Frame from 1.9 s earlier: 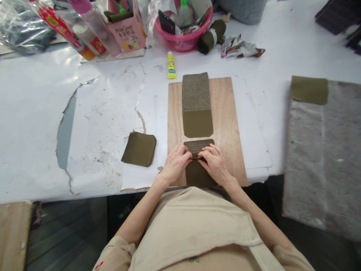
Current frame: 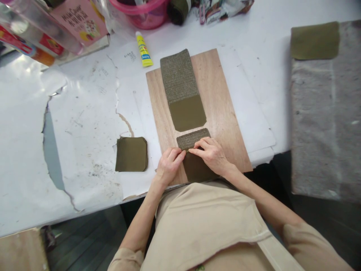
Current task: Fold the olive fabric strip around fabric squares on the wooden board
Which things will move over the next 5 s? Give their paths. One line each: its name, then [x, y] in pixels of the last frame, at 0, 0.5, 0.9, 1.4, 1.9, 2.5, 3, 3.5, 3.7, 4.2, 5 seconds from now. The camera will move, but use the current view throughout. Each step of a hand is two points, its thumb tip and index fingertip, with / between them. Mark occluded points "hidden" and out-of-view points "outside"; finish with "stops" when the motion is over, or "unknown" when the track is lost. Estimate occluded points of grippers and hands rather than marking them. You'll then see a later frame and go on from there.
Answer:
left hand: [181, 157]/[186, 152] [182, 158]/[187, 153] [174, 158]/[180, 153] [184, 159]/[191, 150] [185, 158]/[191, 149] [189, 160]/[198, 148] [192, 159]/[202, 148] [194, 158]/[205, 147] [194, 158]/[205, 146] [194, 157]/[207, 146] [197, 156]/[210, 145]
right hand: [196, 152]/[190, 151] [195, 152]/[189, 151] [195, 151]/[190, 151] [197, 150]/[193, 151] [203, 149]/[198, 149] [211, 148]/[205, 147] [215, 147]/[208, 146] [216, 147]/[211, 147] [217, 147]/[211, 147] [217, 147]/[212, 145] [220, 147]/[213, 144]

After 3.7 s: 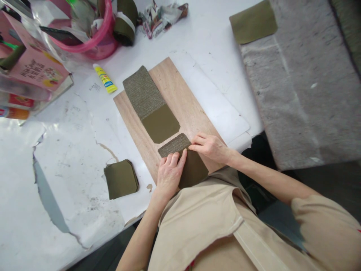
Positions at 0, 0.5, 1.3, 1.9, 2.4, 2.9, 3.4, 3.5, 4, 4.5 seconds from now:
olive fabric square: [188, 168] [188, 168] [188, 167] [185, 166] [186, 168] [184, 172] [169, 170] [150, 174] [124, 177] [125, 176]
left hand: [178, 164]/[185, 150] [178, 164]/[187, 149] [180, 162]/[189, 148] [164, 172]/[166, 166] [168, 169]/[169, 169] [171, 167]/[170, 159] [156, 167]/[161, 168] [132, 173]/[139, 173] [105, 186]/[110, 183] [106, 183]/[109, 180]
right hand: [194, 148]/[191, 149] [195, 148]/[190, 148] [198, 147]/[191, 146] [199, 144]/[192, 145] [189, 152]/[188, 150] [187, 156]/[189, 158] [185, 153]/[189, 153] [184, 153]/[189, 153] stops

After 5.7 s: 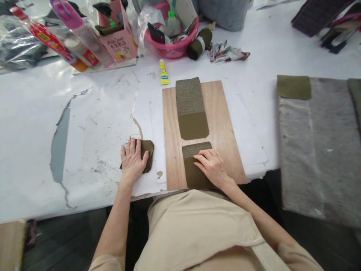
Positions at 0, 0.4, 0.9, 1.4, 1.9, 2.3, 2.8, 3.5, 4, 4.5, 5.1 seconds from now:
left hand: [147, 152]/[139, 140] [173, 159]/[176, 152] [190, 161]/[187, 160] [189, 160]/[187, 159] [185, 159]/[186, 158] [183, 160]/[186, 159] [183, 162]/[188, 160] [184, 162]/[188, 160] [184, 162]/[188, 160] [180, 164]/[185, 160] [185, 165]/[193, 157]

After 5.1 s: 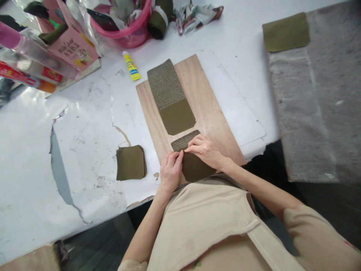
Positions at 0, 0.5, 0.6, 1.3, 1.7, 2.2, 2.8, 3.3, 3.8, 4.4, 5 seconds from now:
left hand: [179, 161]/[184, 151] [179, 160]/[184, 150] [179, 160]/[184, 150] [181, 161]/[186, 150] [184, 161]/[189, 148] [185, 161]/[192, 148] [188, 157]/[196, 146] [188, 157]/[199, 144] [190, 155]/[202, 142] [177, 162]/[180, 153] [176, 163]/[178, 156]
right hand: [188, 152]/[185, 152] [194, 147]/[191, 148] [195, 146]/[191, 148] [197, 146]/[192, 148] [198, 146]/[193, 147] [201, 145]/[196, 146] [205, 143]/[201, 143] [207, 143]/[203, 144] [212, 143]/[206, 142] stops

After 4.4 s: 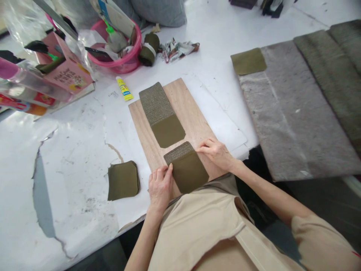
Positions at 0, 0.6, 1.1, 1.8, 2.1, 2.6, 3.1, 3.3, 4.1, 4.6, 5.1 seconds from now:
olive fabric square: [189, 172] [189, 171] [189, 174] [182, 176] [179, 177] [183, 174] [182, 177] [160, 180] [129, 176] stops
left hand: [170, 174]/[172, 165] [169, 175]/[171, 168] [168, 174]/[170, 168] [171, 170]/[172, 171] [142, 180]/[146, 181] [175, 167]/[176, 160] [176, 168]/[173, 170] [152, 172]/[152, 174] [106, 181]/[109, 180] [102, 183]/[106, 182] [109, 182]/[104, 179]
right hand: [201, 151]/[195, 152] [201, 151]/[196, 152] [190, 158]/[191, 158] [189, 157]/[190, 158] [189, 158]/[189, 158] [190, 161]/[188, 161] [191, 166]/[186, 157] [192, 169]/[186, 155] [192, 164]/[188, 154] [190, 162]/[186, 155] [188, 159]/[184, 154]

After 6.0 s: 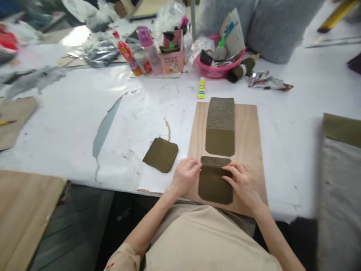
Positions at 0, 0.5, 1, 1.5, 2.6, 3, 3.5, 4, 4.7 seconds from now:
left hand: [197, 168]/[200, 165] [206, 175]/[206, 172] [202, 170]/[203, 165] [203, 170]/[203, 165] [205, 170]/[203, 167] [205, 170]/[203, 167] [207, 169]/[204, 165] [203, 166]/[204, 166] [199, 167]/[205, 166]
right hand: [225, 174]/[223, 169] [212, 172]/[212, 167] [211, 172]/[212, 169] [211, 171]/[211, 172] unknown

